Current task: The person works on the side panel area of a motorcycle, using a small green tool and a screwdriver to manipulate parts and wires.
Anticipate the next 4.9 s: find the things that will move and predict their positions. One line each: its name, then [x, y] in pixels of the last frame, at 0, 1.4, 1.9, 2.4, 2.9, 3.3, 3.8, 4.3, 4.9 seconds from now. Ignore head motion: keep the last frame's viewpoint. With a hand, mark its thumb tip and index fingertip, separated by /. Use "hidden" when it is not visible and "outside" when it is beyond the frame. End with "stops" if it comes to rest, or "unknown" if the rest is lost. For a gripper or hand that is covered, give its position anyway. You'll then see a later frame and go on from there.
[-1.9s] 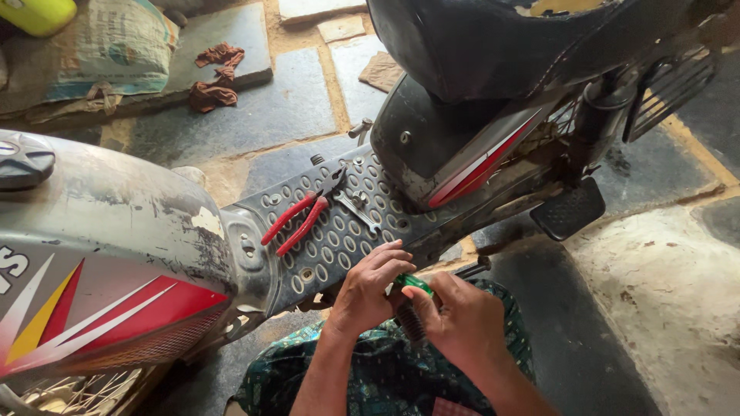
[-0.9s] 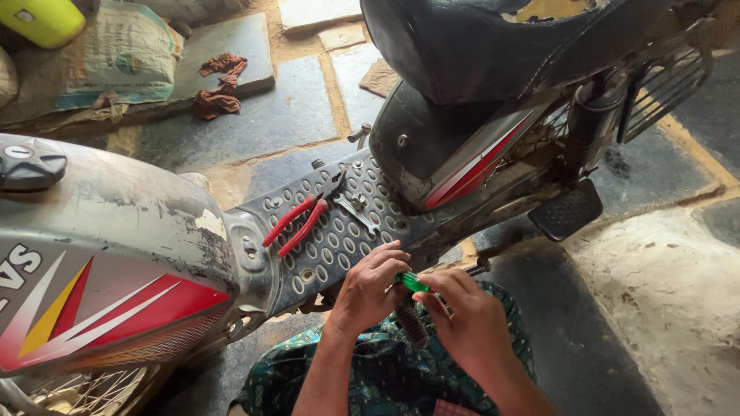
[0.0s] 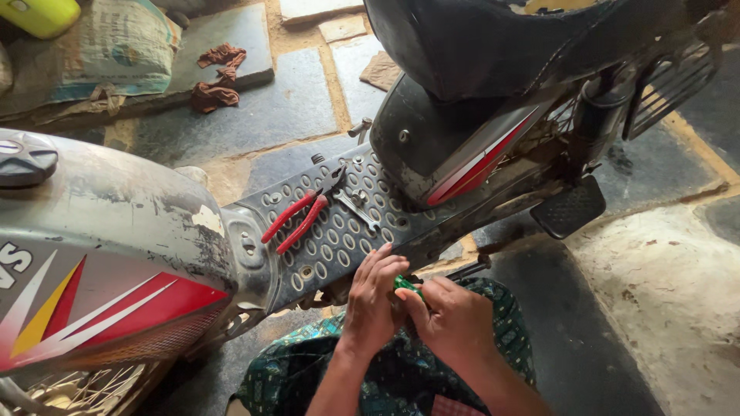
green-handled screwdriver with yellow shaft: [402, 283] [394, 289] [402, 294] [397, 290] [391, 293] [387, 302] stops
left hand: [404, 290]/[403, 263] [401, 300]/[388, 282] [390, 294]/[401, 269] [389, 299]/[398, 269] [384, 297]/[391, 262] [398, 305]/[389, 280] [411, 313]/[380, 257] [398, 310]/[390, 290] [411, 315]/[371, 257]
right hand: [399, 292]/[423, 300] [391, 313]/[416, 302] [408, 312]/[404, 280] [406, 314]/[398, 294] [407, 319]/[391, 295] [377, 334]/[401, 308] [397, 332]/[378, 306] [376, 335]/[400, 311] [384, 342]/[376, 316]

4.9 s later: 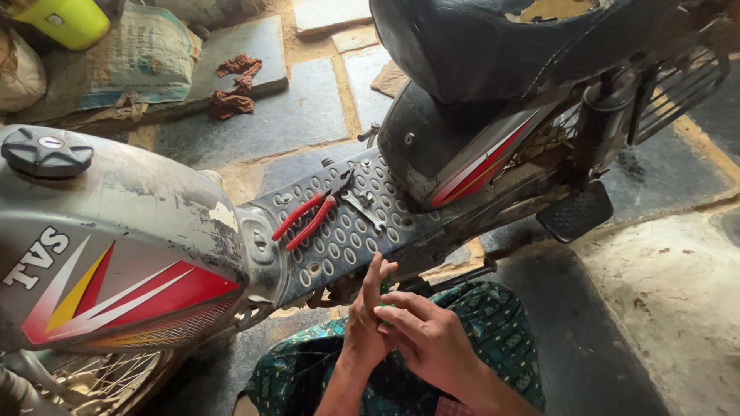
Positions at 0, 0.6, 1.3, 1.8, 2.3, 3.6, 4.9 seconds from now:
green-handled screwdriver with yellow shaft: [385, 300] [391, 304] [385, 296] [389, 305] [386, 296] [393, 293] [401, 297]
left hand: [412, 309]/[374, 252] [402, 308]/[396, 286] [402, 306]/[383, 263] [403, 308]/[393, 285] [399, 299]/[389, 257] [397, 303]/[389, 277] [404, 303]/[403, 281]
right hand: [384, 333]/[377, 307] [373, 333]/[404, 306] [375, 329]/[388, 307] [372, 330]/[399, 302] [397, 319]/[377, 297] [390, 315]/[403, 295] [389, 317]/[416, 297]

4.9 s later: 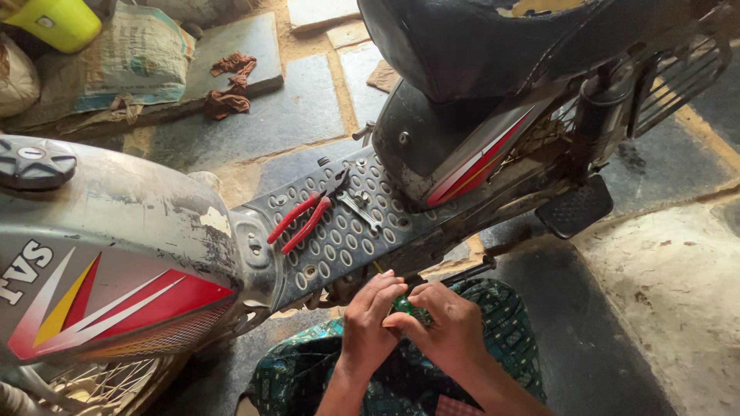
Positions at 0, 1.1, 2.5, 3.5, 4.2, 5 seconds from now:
left hand: [403, 305]/[401, 283] [403, 304]/[409, 279] [396, 298]/[403, 278] [399, 300]/[392, 280] [387, 293]/[392, 271] [390, 299]/[389, 277]
right hand: [387, 321]/[414, 300] [390, 317]/[416, 292] [397, 305]/[430, 310] [401, 306]/[412, 285] [412, 305]/[398, 286] [403, 307]/[390, 294]

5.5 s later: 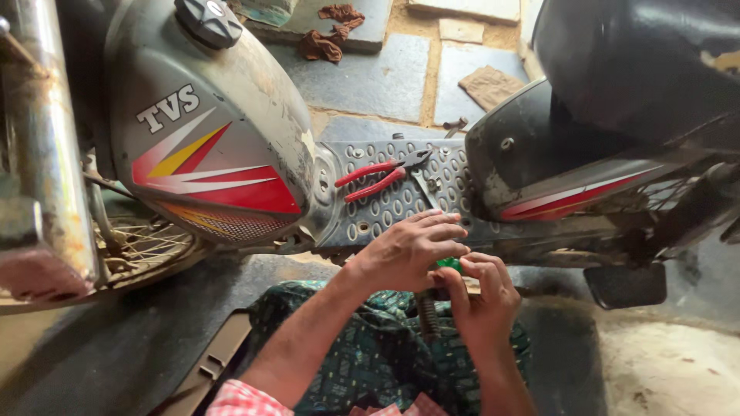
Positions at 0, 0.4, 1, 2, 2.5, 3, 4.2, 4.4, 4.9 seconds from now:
green-handled screwdriver with yellow shaft: [445, 262] [451, 255] [457, 242] [463, 267] [471, 259] [463, 285] [443, 289] stops
left hand: [445, 272]/[463, 248] [452, 275]/[461, 249] [447, 247]/[461, 234] [445, 242]/[462, 237] [453, 242]/[481, 234] [459, 275]/[480, 265] [442, 271]/[440, 269] [427, 263]/[434, 261] [429, 257]/[433, 257]
right hand: [446, 268]/[466, 264] [458, 265]/[464, 245] [464, 249]/[466, 230] [472, 283]/[482, 274] [476, 268]/[489, 262] [463, 302]/[479, 303] [444, 319]/[452, 290] [446, 314]/[448, 291] [440, 323]/[450, 297]

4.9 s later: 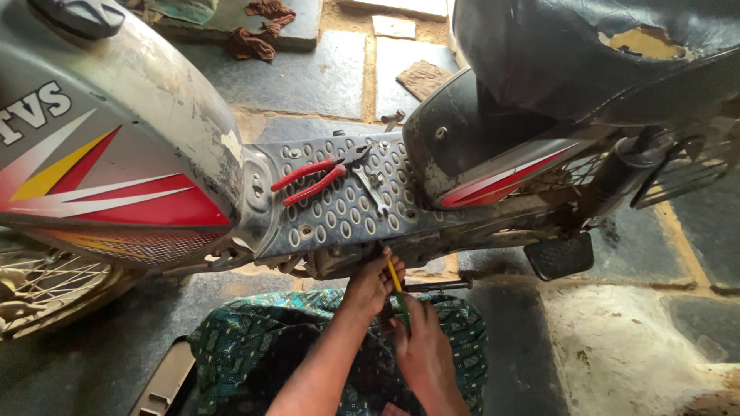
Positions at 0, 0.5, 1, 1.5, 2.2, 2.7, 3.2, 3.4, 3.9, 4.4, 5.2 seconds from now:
green-handled screwdriver with yellow shaft: [399, 291] [401, 290] [404, 288] [403, 286] [398, 288] [409, 288] [414, 282] [414, 280] [403, 288] [400, 288] [397, 278]
left hand: [386, 254]/[390, 253] [391, 260]/[400, 260] [392, 266]/[404, 261] [392, 269]/[404, 266] [391, 267]/[400, 262] [410, 266]/[409, 273] [406, 259]/[415, 257] [408, 260]/[410, 261] [396, 264]/[403, 268] [392, 263]/[402, 259] [388, 251]/[390, 252]
right hand: [398, 322]/[407, 294] [405, 306]/[407, 300] [408, 303]/[411, 297] [413, 303]/[415, 300] [397, 309]/[405, 304] [405, 318]/[415, 286] [407, 309]/[424, 276] [410, 314]/[423, 280] [409, 309]/[413, 288] [405, 313]/[413, 306] [400, 306]/[411, 278]

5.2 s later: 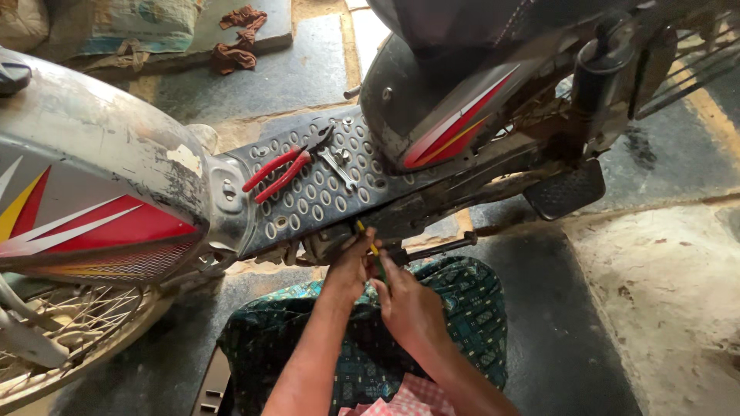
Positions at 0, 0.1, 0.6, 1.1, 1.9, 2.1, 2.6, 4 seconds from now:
left hand: [369, 233]/[372, 233] [362, 229]/[368, 227] [370, 245]/[382, 235] [375, 244]/[386, 234] [378, 246]/[387, 243] [381, 248]/[388, 244] [376, 246]/[389, 249] [388, 243]/[391, 252]
right hand: [375, 282]/[383, 254] [370, 278]/[378, 253] [377, 278]/[385, 255] [382, 277]/[389, 254] [385, 290]/[389, 267] [387, 286]/[390, 265] [375, 288]/[387, 260] [391, 292]/[399, 264]

